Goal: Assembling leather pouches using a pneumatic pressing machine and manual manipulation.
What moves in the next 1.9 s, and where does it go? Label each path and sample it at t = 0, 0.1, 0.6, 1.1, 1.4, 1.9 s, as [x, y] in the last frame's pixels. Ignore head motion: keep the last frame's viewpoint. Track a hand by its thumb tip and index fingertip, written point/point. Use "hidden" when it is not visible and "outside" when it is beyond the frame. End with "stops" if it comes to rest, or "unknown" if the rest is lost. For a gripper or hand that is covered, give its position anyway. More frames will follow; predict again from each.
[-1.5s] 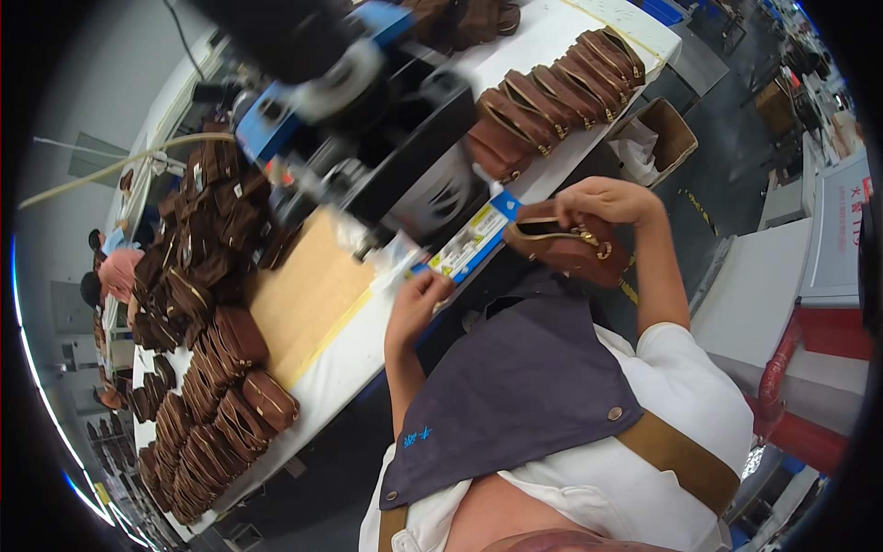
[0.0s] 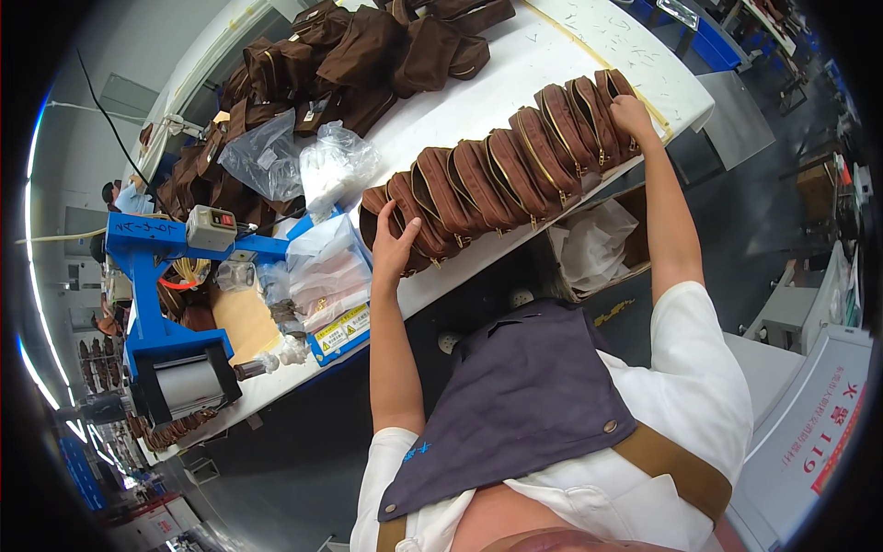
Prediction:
row of brown leather zip pouches: [494, 177] [490, 179] [492, 180] [493, 183] [490, 201] [485, 224]
brown leather zip pouch: [617, 108] [610, 107] [607, 102] [591, 107] [575, 125] [584, 123]
left hand: [417, 220]/[393, 201] [416, 221]/[392, 202] [410, 221]/[381, 201] [451, 214]/[408, 187] [458, 229]/[420, 189] [450, 269]/[407, 232]
right hand: [604, 101]/[609, 109] [585, 102]/[602, 108] [586, 124]/[595, 107] [570, 134]/[567, 110] [564, 150]/[552, 131] [583, 144]/[573, 119]

